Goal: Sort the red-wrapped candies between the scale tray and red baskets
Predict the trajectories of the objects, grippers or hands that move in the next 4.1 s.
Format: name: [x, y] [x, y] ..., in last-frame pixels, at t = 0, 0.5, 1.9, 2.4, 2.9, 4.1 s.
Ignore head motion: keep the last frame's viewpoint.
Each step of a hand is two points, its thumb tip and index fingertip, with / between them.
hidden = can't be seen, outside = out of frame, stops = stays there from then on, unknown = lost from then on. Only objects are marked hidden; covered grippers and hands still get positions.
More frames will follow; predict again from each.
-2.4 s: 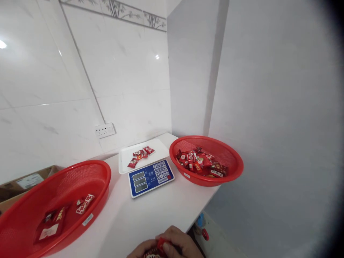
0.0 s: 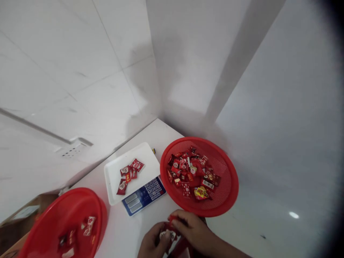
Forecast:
red candy with round white emblem: [167, 236] [116, 251] outside [128, 253] [125, 253] [125, 236]
small bright red candy: [172, 219] [145, 241] hidden outside [147, 257] hidden
left hand: [172, 231]/[175, 230] [118, 246]/[127, 236] outside/[139, 253] [121, 252]/[131, 249] [120, 247]/[128, 249] [120, 247]/[126, 236]
right hand: [171, 223]/[170, 228] [143, 233]/[148, 240] [136, 248]/[145, 248] [132, 243]/[140, 244] [132, 242]/[139, 243] [139, 225]/[141, 216]

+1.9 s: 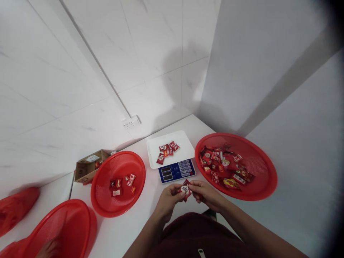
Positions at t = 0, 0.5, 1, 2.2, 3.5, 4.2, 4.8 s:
red candy with round white emblem: [185, 190] [182, 186] [180, 186] [176, 181] [170, 157] stops
small bright red candy: hidden [195, 194] [194, 192] hidden [180, 192] [170, 191] [166, 192]
left hand: [187, 193]/[187, 189] [177, 183]/[180, 186] [175, 181]/[178, 186] [172, 183]/[173, 182] [180, 187]/[183, 194] [171, 186]/[170, 190] [165, 188]/[166, 189]
right hand: [187, 184]/[189, 189] [184, 181]/[186, 186] [183, 180]/[185, 185] [183, 177]/[182, 175] [176, 194]/[177, 174] [174, 195]/[173, 191] [175, 189]/[174, 187]

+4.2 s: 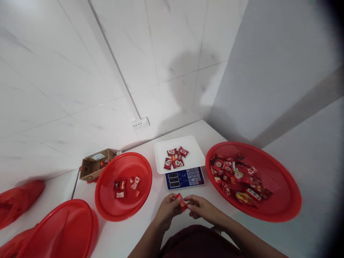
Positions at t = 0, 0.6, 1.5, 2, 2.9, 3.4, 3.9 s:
small bright red candy: [181, 201] [176, 201] [180, 205] [190, 210] hidden hidden hidden
left hand: [182, 196]/[180, 200] [176, 196]/[175, 197] [182, 203]/[179, 198] [193, 208]/[188, 201] [198, 201]/[193, 202] [197, 193]/[193, 194] [197, 196]/[193, 196]
right hand: [186, 206]/[183, 201] [186, 199]/[184, 196] [183, 205]/[180, 204] [190, 206]/[190, 211] [225, 177]/[221, 168] [257, 188]/[249, 186] [234, 188]/[228, 173]

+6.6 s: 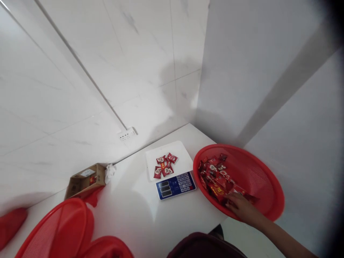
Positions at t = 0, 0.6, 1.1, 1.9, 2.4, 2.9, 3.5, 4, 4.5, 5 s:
red candy with round white emblem: [168, 171] [168, 171] [168, 171] [166, 171] [147, 174] [138, 185] stops
red candy with round white emblem: [157, 172] [157, 172] [157, 172] [155, 167] [127, 196] [116, 197] stops
red candy with round white emblem: [161, 160] [161, 160] [161, 160] [161, 160] [161, 160] [161, 160] [161, 160] [164, 161] [114, 210] [114, 210]
red candy with white lettering: [171, 158] [171, 158] [171, 158] [171, 158] [171, 158] [170, 162] [128, 190] stops
small red and gold candy: [162, 166] [162, 166] [162, 166] [162, 166] [162, 166] [162, 166] [161, 165] hidden hidden [124, 210]
red plastic basket: [54, 233] [101, 213] [118, 205] [117, 205] [117, 205] [118, 208] [120, 206] [119, 204] [114, 201] [116, 201]
right hand: [226, 203]/[222, 198] [224, 198]/[219, 191] [217, 183]/[213, 180] [170, 169]/[168, 166] [156, 168]/[156, 163] [170, 165]/[168, 164] [153, 170]/[152, 160] [163, 164]/[160, 163] [162, 172]/[161, 162] [214, 189]/[209, 173]

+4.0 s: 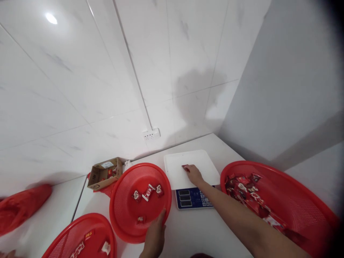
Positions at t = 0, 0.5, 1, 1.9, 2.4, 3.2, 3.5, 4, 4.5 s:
red candy with round white emblem: [185, 168] [131, 207] stops
red candy packet with dark picture: hidden hidden hidden [228, 195] [198, 192] [188, 174] stops
large red packet with white label: hidden hidden hidden [274, 213] [250, 221] [236, 223] [229, 226] [205, 164] [205, 164]
red and white candy packet: hidden hidden hidden [274, 196] [241, 196] [209, 196] [194, 216] [196, 224] [194, 223]
left hand: [163, 228]/[163, 210] [157, 217]/[158, 204] [175, 206]/[171, 195] [225, 207]/[219, 200] [203, 188]/[201, 188] [212, 195]/[209, 189] [194, 212]/[192, 208] [195, 217]/[193, 216] [192, 217]/[192, 216]
right hand: [187, 171]/[183, 169] [191, 178]/[189, 168] [247, 212]/[240, 192] [269, 202]/[264, 196] [245, 210]/[237, 201] [233, 212]/[224, 208] [226, 214]/[223, 211] [234, 177]/[233, 169] unknown

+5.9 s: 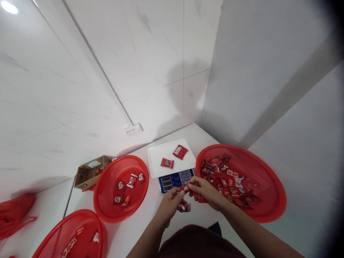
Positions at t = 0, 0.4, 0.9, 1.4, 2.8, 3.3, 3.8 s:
red and white candy packet: [184, 206] [183, 206] [180, 205] [168, 207] [172, 207] [173, 211] [179, 214]
small red and white candy: [185, 188] [186, 193] [184, 192] [178, 164] [176, 161] stops
small red and gold candy: [196, 196] [197, 201] [198, 201] [188, 173] hidden [186, 158] [186, 158]
small red candy: [202, 199] [203, 205] [205, 206] [191, 178] hidden [184, 204] [180, 199]
left hand: [185, 190]/[185, 195] [183, 192]/[185, 199] [180, 191]/[183, 197] [165, 196]/[168, 199] [172, 199]/[172, 204] [173, 204]/[173, 207] [181, 200]/[181, 208]
right hand: [187, 184]/[190, 187] [187, 187]/[193, 194] [187, 191]/[189, 193] [182, 167]/[183, 166] unknown

